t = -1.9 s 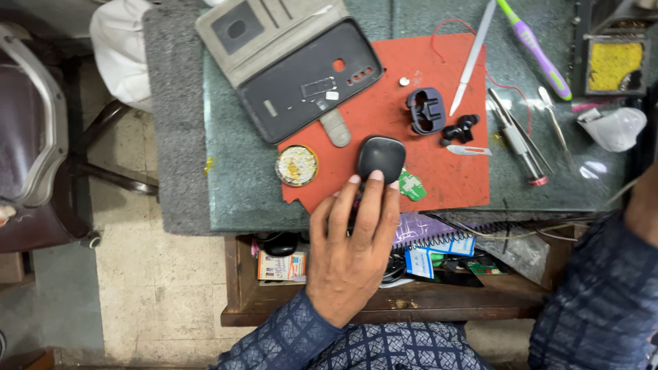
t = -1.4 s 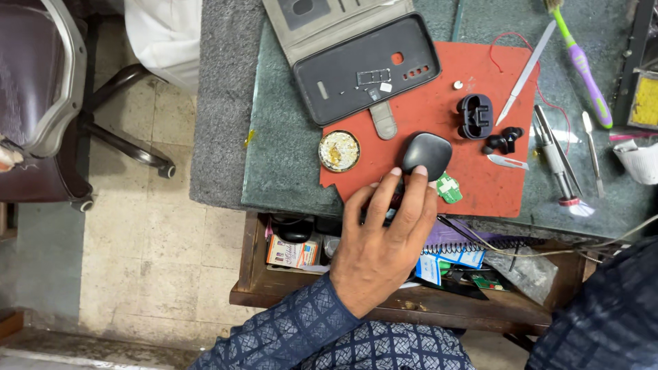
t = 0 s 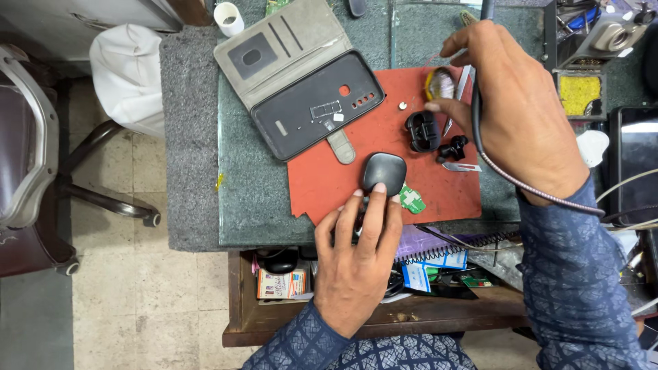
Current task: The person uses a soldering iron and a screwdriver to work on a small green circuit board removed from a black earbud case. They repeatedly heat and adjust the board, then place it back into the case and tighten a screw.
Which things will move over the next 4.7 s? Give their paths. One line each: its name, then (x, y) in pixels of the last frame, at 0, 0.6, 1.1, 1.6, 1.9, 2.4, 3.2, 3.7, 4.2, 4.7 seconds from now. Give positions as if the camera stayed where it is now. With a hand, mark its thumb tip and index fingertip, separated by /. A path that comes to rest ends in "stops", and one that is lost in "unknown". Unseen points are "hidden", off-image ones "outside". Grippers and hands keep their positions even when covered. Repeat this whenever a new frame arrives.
black soldering iron: (479, 72) (541, 126) (499, 160) (487, 160) (478, 168) (474, 168) (480, 168) (479, 165) (525, 191) (502, 256)
black earbud case: (383, 174) (378, 180) (374, 182) (373, 182) (373, 182) (371, 183) (364, 185) (372, 181) (382, 175) (387, 172)
left hand: (383, 230)/(391, 201) (380, 236)/(389, 206) (376, 235)/(386, 209) (376, 236)/(386, 209) (375, 236)/(385, 208) (378, 233)/(383, 207) (375, 233)/(378, 212) (379, 230)/(386, 204) (383, 229)/(392, 202) (390, 232)/(395, 202)
right hand: (446, 96)/(463, 51) (519, 109)/(522, 84) (472, 132)/(478, 112) (460, 134)/(468, 116) (453, 140)/(461, 118) (449, 141)/(457, 120) (454, 142)/(462, 115) (458, 141)/(463, 117) (496, 167)/(505, 146) (450, 220)/(463, 218)

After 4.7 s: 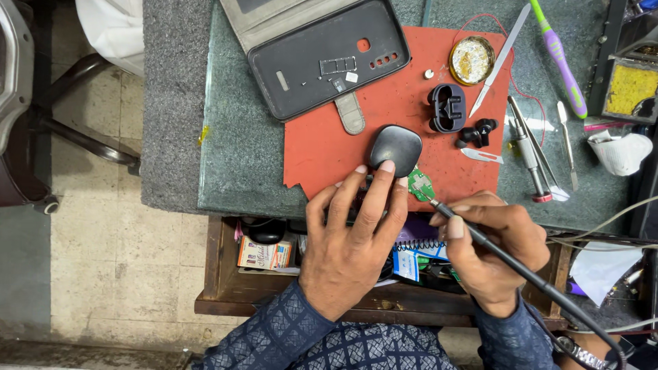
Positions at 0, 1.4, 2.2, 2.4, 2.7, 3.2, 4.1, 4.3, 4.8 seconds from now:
right hand: (454, 211)/(469, 211) (451, 206)/(464, 207) (449, 205)/(459, 207) stops

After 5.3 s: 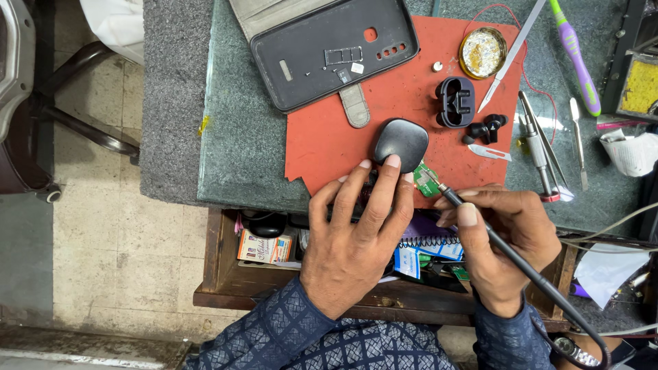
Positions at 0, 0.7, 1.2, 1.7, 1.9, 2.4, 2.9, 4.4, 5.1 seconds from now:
black soldering iron: (507, 250) (500, 256) (499, 255) (499, 254) (498, 254) (497, 254) (501, 254) (466, 231) (542, 249)
left hand: (395, 211)/(405, 181) (395, 212)/(406, 179) (395, 212)/(405, 180) (393, 213)/(405, 179) (393, 212)/(405, 178) (394, 213)/(405, 178) (394, 212)/(405, 178) (391, 212)/(404, 175) (373, 211)/(393, 180)
right hand: (465, 205)/(475, 198) (446, 208)/(453, 193) (445, 205)/(454, 194) (447, 205)/(452, 192) (445, 204)/(451, 193) (445, 205)/(449, 190) (448, 205)/(452, 189) (426, 191)/(447, 176) (534, 202)/(577, 185)

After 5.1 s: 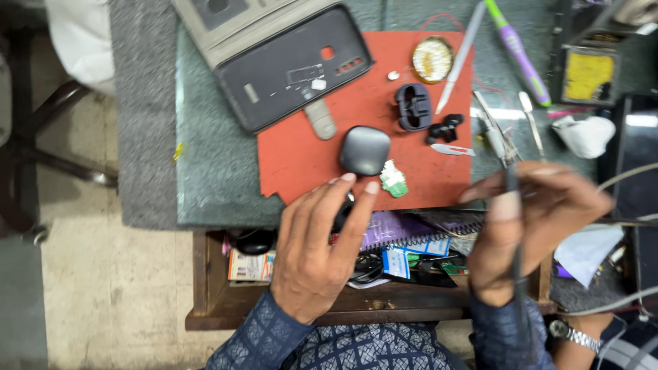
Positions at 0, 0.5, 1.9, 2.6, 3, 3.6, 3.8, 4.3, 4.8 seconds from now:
black soldering iron: (515, 236) outside hidden hidden hidden hidden hidden hidden hidden
scalpel blade: (452, 150) (452, 150) (449, 151) (403, 182) (409, 192) hidden hidden hidden hidden
small black ring-shaped roll: (342, 214) (346, 213) (355, 210) hidden hidden hidden hidden hidden (340, 221)
left hand: (354, 218)/(368, 186) (347, 216)/(352, 184) (370, 205)/(364, 180) (376, 206)/(372, 189) (375, 205)/(371, 189) (372, 204)/(371, 186) (371, 201)/(370, 184) (371, 195)/(373, 180) (368, 207)/(345, 185)
right hand: (501, 192)/(539, 172) outside (458, 162)/(473, 148) (416, 190)/(422, 181) (404, 189)/(411, 178) (401, 187)/(407, 177) (400, 187)/(405, 176) (404, 183)/(407, 173) (521, 147)/(521, 141)

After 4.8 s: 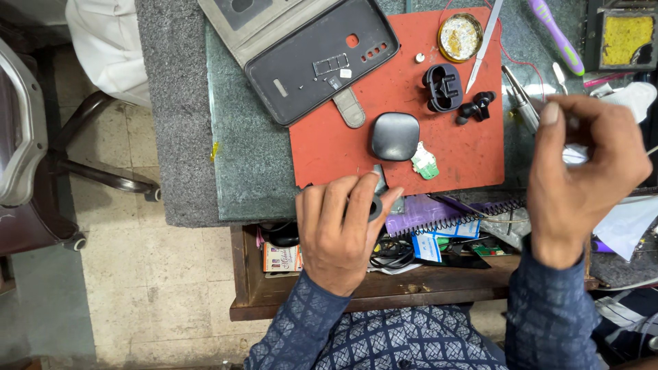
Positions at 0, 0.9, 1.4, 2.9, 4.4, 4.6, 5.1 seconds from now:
black earbud case: (395, 137) (395, 137) (408, 142) (445, 162) (425, 163) stops
small green circuit board: (425, 161) (418, 161) (430, 156) (427, 123) (432, 135) (434, 131) (436, 129)
small black ring-shaped roll: (372, 208) (325, 145) hidden (326, 144) stops
left hand: (397, 193)/(374, 173) (343, 187)/(338, 129) (397, 172)/(415, 99) (395, 129)/(437, 100) (401, 144)/(426, 90) (402, 146)/(428, 92) (405, 146)/(431, 93)
right hand: (553, 121)/(553, 114) (415, 174)/(428, 150) (429, 165)/(445, 138) (451, 179)/(450, 111) (431, 154)/(457, 138) (435, 150)/(460, 130) (437, 145)/(460, 126)

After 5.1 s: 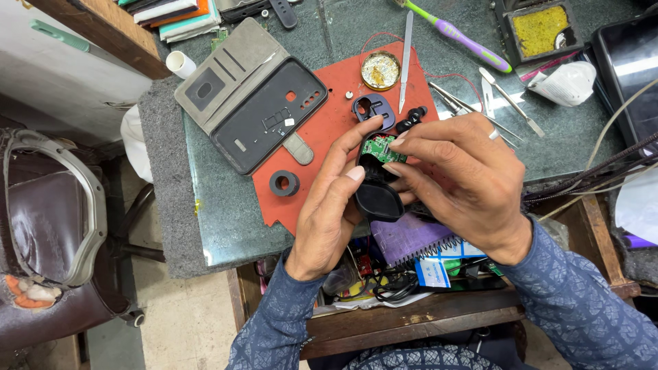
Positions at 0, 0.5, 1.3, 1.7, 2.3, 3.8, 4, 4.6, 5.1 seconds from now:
black earbud case: (378, 183) (386, 183) (384, 194) (383, 196) (387, 193) (380, 170) (376, 172) (366, 176) (371, 181)
small green circuit board: (382, 150) (382, 151) (377, 162) (378, 162) (388, 168) (407, 153) (401, 153) (391, 164) (392, 168)
left hand: (358, 171)/(376, 121) (362, 177)/(373, 122) (371, 170)/(381, 138) (370, 170)/(381, 139) (374, 177)/(371, 154) (399, 190)/(366, 125) (394, 184)/(373, 129) (389, 185)/(376, 145) (392, 189)/(376, 147)
right hand: (391, 165)/(399, 143) (390, 167)/(396, 137) (386, 176)/(387, 147) (390, 182)/(392, 156) (398, 172)/(400, 139) (409, 157)/(413, 129) (404, 163)/(406, 129) (453, 126)/(437, 112) (445, 126)/(447, 118)

